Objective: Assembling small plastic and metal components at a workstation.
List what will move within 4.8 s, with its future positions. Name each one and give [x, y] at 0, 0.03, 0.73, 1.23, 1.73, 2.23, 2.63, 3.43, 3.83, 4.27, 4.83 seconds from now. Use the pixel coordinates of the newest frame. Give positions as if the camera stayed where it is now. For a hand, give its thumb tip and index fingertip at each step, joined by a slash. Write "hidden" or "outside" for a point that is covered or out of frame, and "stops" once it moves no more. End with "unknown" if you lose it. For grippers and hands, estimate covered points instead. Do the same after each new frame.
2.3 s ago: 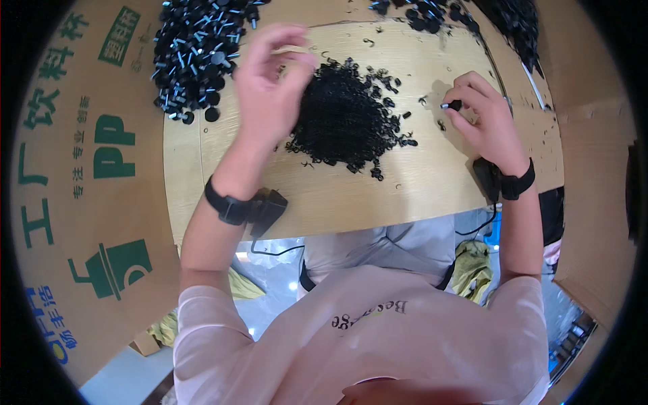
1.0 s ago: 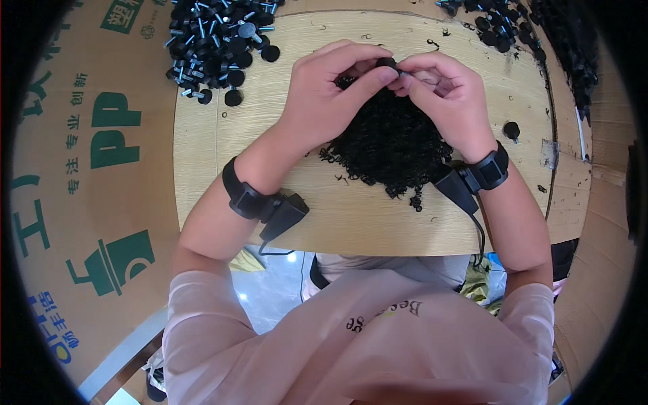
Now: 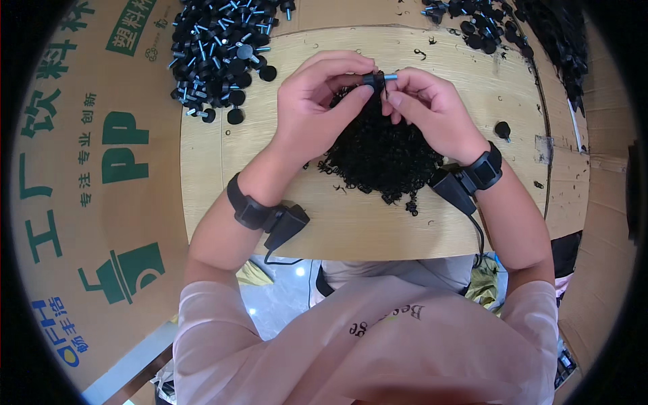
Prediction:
black plastic foot with metal bolt: [378, 79] [379, 79] [380, 87] [367, 84] [365, 93] [372, 104] [357, 91] [348, 94] [354, 96] [352, 93] [322, 64]
thin black plastic strand: [386, 91] [387, 91] [405, 81] [421, 74] [444, 86] [440, 87] [437, 87] [401, 96] [383, 101] [381, 105] hidden
left hand: [366, 96]/[370, 69] [366, 96]/[371, 68] [365, 102]/[371, 88] [358, 101]/[362, 87] [357, 107]/[359, 100] [365, 112]/[376, 102] [352, 97]/[357, 90] [347, 97]/[360, 92] [353, 100]/[364, 84] [352, 100]/[364, 81] [315, 78]/[316, 44]
right hand: [392, 97]/[384, 95] [393, 97]/[385, 96] [420, 82]/[410, 85] [450, 70]/[436, 76] [457, 85]/[456, 87] [401, 107]/[401, 98] [403, 87]/[445, 100] [381, 111]/[391, 91] [394, 106]/[423, 113] [396, 104]/[423, 120] [405, 93]/[433, 111]

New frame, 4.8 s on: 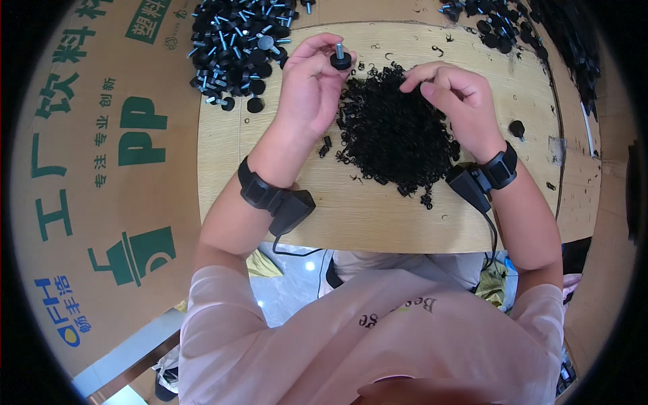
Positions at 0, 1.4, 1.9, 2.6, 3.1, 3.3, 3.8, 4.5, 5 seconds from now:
black plastic foot with metal bolt: [516, 130] [516, 130] [493, 88] [402, 78] [391, 74] [390, 74] [389, 73] [392, 87] [388, 78]
left hand: [333, 70]/[335, 38] [272, 36]/[275, 81] [343, 48]/[337, 82] [395, 93]/[389, 82] [380, 91]/[380, 66] [378, 89]/[380, 64] [392, 88]/[388, 63] [389, 98]/[388, 79] [386, 91]/[381, 72]
right hand: [421, 88]/[448, 107] [514, 103]/[512, 88] [493, 101]/[487, 76] [414, 86]/[408, 60] [406, 87]/[395, 61] [407, 84]/[397, 64] [409, 81]/[403, 66] [407, 86]/[402, 83] [405, 90]/[395, 78]

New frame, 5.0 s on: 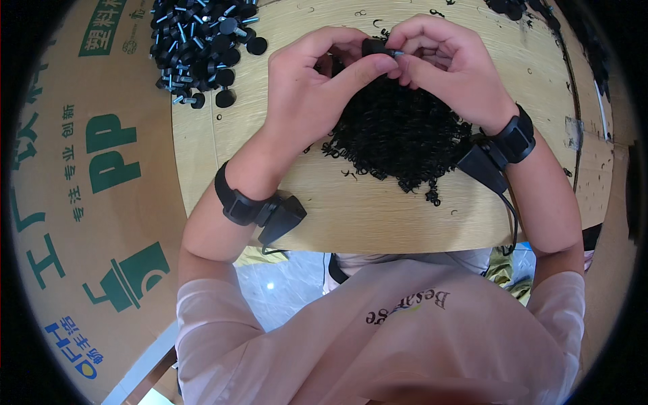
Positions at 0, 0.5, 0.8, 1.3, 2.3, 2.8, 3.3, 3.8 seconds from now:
black plastic foot with metal bolt: [379, 50] [376, 51] [376, 56] [377, 58] [383, 60] [377, 45] [376, 42] [365, 56]
left hand: [377, 66]/[368, 42] [375, 68]/[367, 43] [382, 72]/[370, 49] [381, 75]/[373, 50] [377, 73]/[385, 42] [368, 55]/[360, 22] [366, 59]/[355, 17] [356, 70]/[369, 42]
right hand: [401, 63]/[388, 49] [398, 64]/[389, 53] [395, 71]/[392, 64] [395, 70]/[393, 67] [401, 56]/[387, 53] [394, 55]/[377, 43] [391, 46]/[382, 54] [396, 59]/[393, 66]

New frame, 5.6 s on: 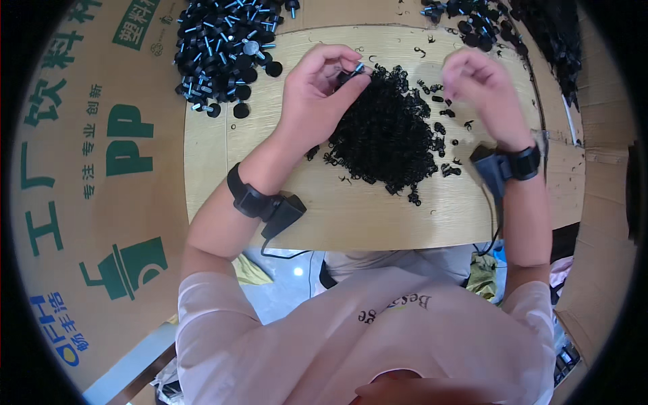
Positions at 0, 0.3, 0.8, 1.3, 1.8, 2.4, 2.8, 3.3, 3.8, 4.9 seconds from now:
black plastic foot with metal bolt: [350, 74] [376, 93] [391, 102] [383, 75] [390, 86] [397, 90] [401, 104] [333, 46] [206, 17] hidden
left hand: [362, 81]/[354, 57] [382, 104]/[376, 58] [392, 116]/[389, 87] [383, 88]/[374, 65] [386, 99]/[379, 72] [393, 110]/[383, 89] [396, 115]/[393, 97] [345, 58]/[338, 33] [213, 18]/[202, 13] [331, 54]/[327, 46]
right hand: [449, 72]/[444, 73] [409, 110]/[398, 76] [413, 100]/[408, 95] [594, 85]/[588, 74] [458, 72]/[451, 62] [407, 98]/[402, 92] [431, 78]/[428, 77] [421, 104]/[416, 97] [412, 118]/[408, 110] [492, 23]/[504, 10]

